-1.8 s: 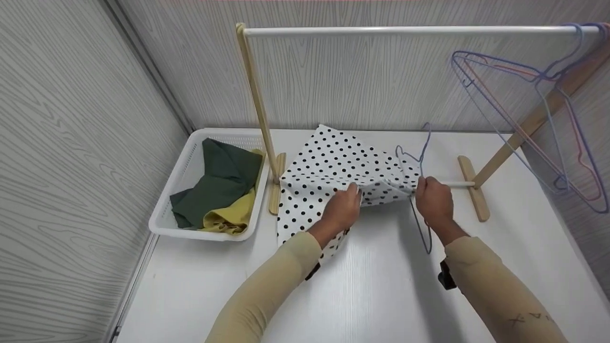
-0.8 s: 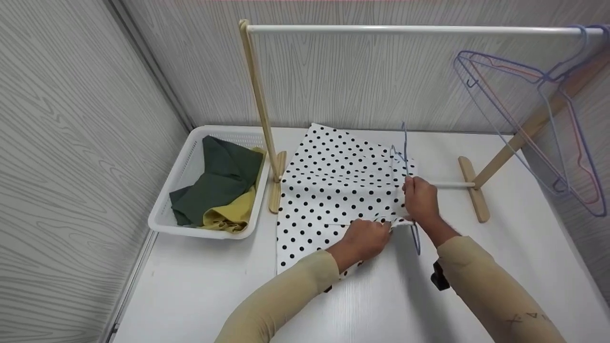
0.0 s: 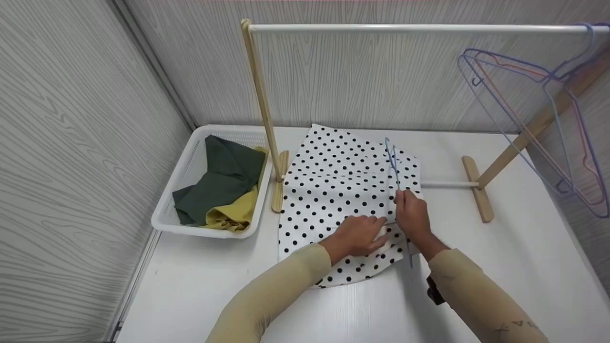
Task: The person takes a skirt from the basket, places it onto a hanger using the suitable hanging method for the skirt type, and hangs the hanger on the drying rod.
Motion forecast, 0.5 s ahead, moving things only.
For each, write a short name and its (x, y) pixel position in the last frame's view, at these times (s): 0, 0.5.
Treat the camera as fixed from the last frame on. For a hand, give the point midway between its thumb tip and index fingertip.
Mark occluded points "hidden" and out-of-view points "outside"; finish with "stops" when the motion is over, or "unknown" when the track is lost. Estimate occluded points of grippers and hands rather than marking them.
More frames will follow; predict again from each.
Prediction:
blue wire hanger: (397, 186) (386, 195)
left hand: (382, 223) (371, 176)
right hand: (392, 192) (381, 213)

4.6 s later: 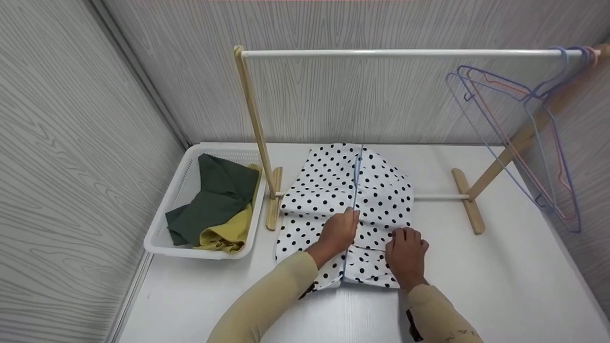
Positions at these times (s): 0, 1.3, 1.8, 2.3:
white polka-dot skirt: (338, 204) (340, 221) (341, 191) (345, 195)
blue wire hanger: (355, 203) (365, 163) (373, 161) (388, 161)
left hand: (353, 213) (364, 166) (373, 167) (390, 174)
right hand: (389, 231) (353, 241) (368, 224) (382, 222)

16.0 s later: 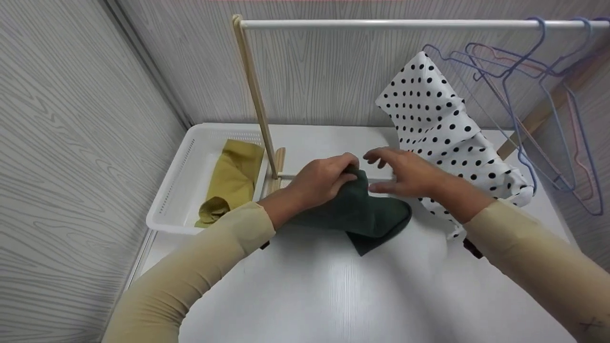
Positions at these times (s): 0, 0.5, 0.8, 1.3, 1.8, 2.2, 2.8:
dark green skirt: hidden (342, 200) (340, 193) (343, 191) (346, 185) (350, 185) (358, 176)

